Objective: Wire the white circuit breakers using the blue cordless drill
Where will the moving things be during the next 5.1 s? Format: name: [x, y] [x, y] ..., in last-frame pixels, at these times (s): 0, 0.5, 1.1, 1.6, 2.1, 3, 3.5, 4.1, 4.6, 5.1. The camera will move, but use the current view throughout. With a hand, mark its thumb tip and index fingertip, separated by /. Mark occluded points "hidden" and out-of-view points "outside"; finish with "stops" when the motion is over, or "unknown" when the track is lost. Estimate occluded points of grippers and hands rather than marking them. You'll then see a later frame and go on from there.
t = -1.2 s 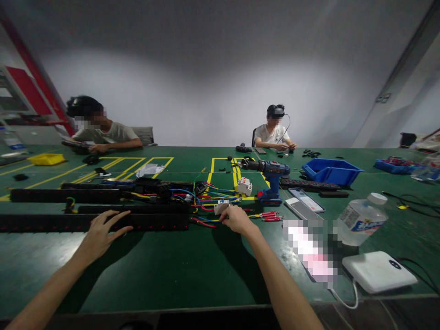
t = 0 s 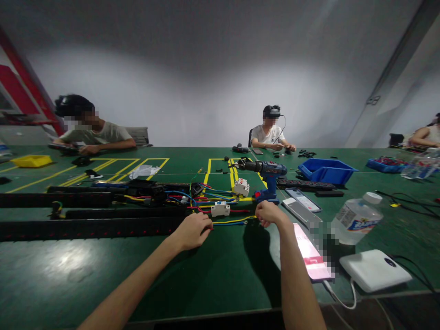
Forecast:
long black power strip with colored wires: [86, 228] [88, 229] [92, 228] [90, 229] [89, 229] [89, 228] [87, 229] [78, 229] [70, 228] [71, 230]
white circuit breaker: [240, 191] [240, 191] [240, 191] [240, 191] [240, 191] [240, 191] [240, 189] [240, 188] [237, 194] [240, 203]
left hand: [208, 229]/[211, 229] [211, 223]/[213, 224] [213, 224]/[214, 225] [213, 223]/[214, 223] [213, 223]/[213, 225] [212, 225]/[214, 226] [213, 222]/[214, 224] [212, 220]/[213, 221] [212, 221]/[212, 222] [209, 225]/[212, 221]
right hand: [258, 214]/[256, 217] [261, 216]/[258, 211] [264, 212]/[264, 209] [255, 208]/[257, 205] [255, 207]/[259, 205] [228, 202]/[224, 196] [236, 196]/[234, 184] [239, 193]/[237, 183] [241, 195]/[238, 188] [244, 195]/[240, 191]

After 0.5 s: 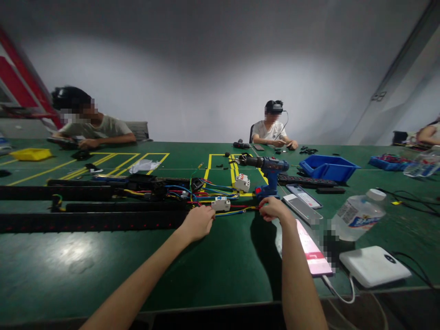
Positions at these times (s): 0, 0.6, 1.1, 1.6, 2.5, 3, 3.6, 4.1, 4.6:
long black power strip with colored wires: [88, 222] [92, 221] [90, 222] [89, 222] [89, 221] [87, 221] [77, 222] [70, 221] [71, 222]
white circuit breaker: [241, 185] [241, 185] [241, 185] [241, 185] [241, 185] [241, 184] [241, 184] [238, 190] [240, 198]
bunch of short red wires: [262, 205] [264, 205] [258, 205] [257, 205] [272, 209] stops
right hand: [262, 212]/[259, 207] [265, 208]/[265, 205] [256, 204]/[258, 201] [256, 203]/[260, 201] [229, 198]/[225, 192] [237, 192]/[235, 180] [240, 189]/[238, 179] [242, 191]/[239, 184] [245, 191]/[241, 187]

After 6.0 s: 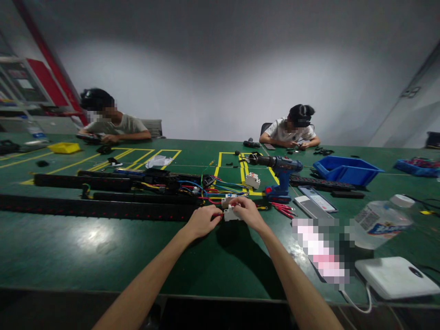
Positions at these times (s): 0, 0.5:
right hand: [236, 207]/[230, 204] [230, 215]/[225, 208]

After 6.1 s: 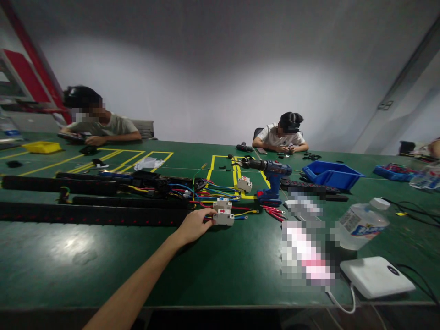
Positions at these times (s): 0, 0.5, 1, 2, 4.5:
long black power strip with colored wires: [89, 215] [88, 214] [89, 214] [80, 213] [84, 213]
blue cordless drill: [274, 177] [274, 177] [274, 177] [274, 177] [277, 156]

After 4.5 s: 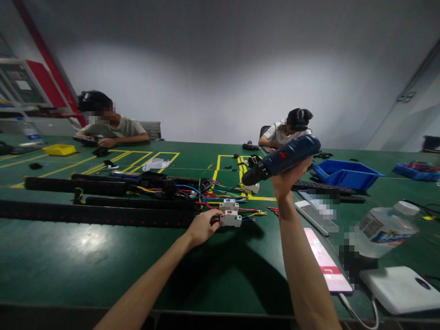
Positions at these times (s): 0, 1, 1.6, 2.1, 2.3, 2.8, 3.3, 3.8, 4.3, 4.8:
blue cordless drill: [287, 157] [270, 159] [257, 163] [254, 163] [254, 163] [252, 165] [250, 166] [246, 167] stops
right hand: [272, 156]/[299, 145] [263, 159]/[269, 148] [255, 163]/[253, 150] [253, 163]/[251, 155] [251, 163]/[249, 153] [250, 164]/[248, 155] [249, 165]/[244, 156] [245, 166]/[240, 156] stops

